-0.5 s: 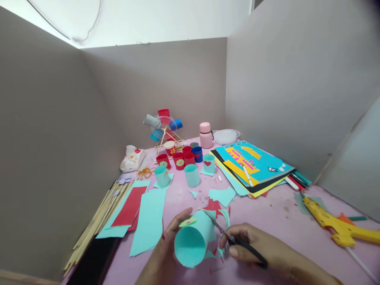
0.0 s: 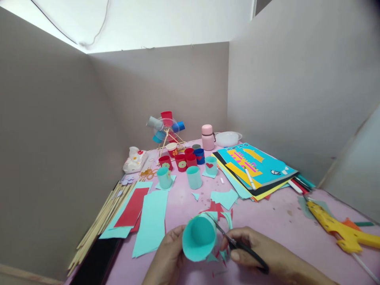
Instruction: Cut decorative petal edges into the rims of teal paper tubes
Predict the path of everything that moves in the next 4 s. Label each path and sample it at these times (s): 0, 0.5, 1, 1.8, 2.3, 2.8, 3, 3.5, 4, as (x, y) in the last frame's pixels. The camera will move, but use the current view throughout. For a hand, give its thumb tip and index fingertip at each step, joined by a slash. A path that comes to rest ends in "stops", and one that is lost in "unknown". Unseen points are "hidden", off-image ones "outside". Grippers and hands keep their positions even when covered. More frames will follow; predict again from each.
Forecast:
teal paper tube with yellow-green decoration: (199, 237) (197, 248) (192, 251) (200, 260) (199, 263) (205, 215) (205, 215) (205, 215) hidden
black-handled scissors: (233, 243) (238, 247) (241, 250) (238, 251) (241, 254) (235, 233) (237, 227) (248, 236) (264, 239)
left hand: (198, 226)/(203, 231) (197, 233)/(192, 241) (193, 229)/(191, 237) (201, 246)/(195, 249) (199, 252)/(196, 250) (200, 239)/(198, 248) (193, 230)/(187, 241) (218, 216)/(206, 199) (221, 209)/(220, 213)
right hand: (233, 258)/(223, 259) (237, 265)/(225, 259) (245, 273)/(228, 266) (238, 274)/(237, 273) (237, 281)/(242, 274) (228, 245)/(227, 243) (232, 234)/(227, 239) (255, 223)/(236, 246) (275, 228)/(252, 258)

